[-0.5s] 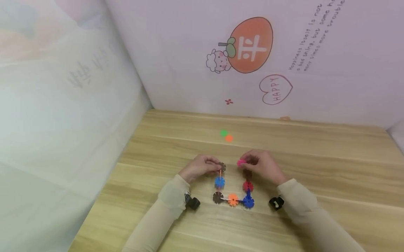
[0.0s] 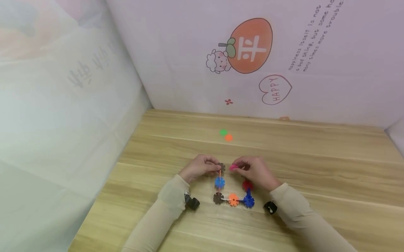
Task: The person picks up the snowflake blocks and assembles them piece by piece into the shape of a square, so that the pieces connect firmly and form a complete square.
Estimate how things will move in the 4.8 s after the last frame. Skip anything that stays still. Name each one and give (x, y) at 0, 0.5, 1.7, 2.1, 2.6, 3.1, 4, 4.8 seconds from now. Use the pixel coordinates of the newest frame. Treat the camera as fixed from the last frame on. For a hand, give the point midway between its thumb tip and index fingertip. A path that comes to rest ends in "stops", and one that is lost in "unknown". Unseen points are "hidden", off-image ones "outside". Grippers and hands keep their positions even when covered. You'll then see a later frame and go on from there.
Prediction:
orange snowflake block: (229, 137) (229, 137) (229, 137) (229, 137) (229, 137) (229, 137) (234, 143) (242, 162)
right hand: (236, 170) (232, 171) (246, 161) (256, 153) (246, 144) (237, 138) (239, 143) (247, 160)

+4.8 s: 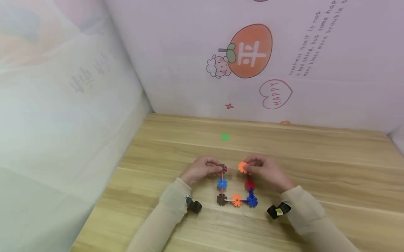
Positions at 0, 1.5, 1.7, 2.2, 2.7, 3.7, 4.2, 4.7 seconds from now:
orange snowflake block: (243, 167) (239, 171) (239, 171) (238, 172) (230, 170) stops
green snowflake block: (225, 137) (225, 137) (225, 137) (225, 137) (225, 137) (225, 137) (226, 137) (245, 152)
multicolored snowflake block frame: (237, 188) (237, 188) (237, 188) (238, 189) (236, 187) (229, 184) (228, 184) (232, 185)
left hand: (226, 168) (226, 169) (227, 169) (227, 170) (225, 169) (218, 168) (217, 168) (222, 168)
right hand: (248, 165) (246, 169) (245, 169) (243, 170) (252, 163) (232, 137) (229, 138) (251, 152)

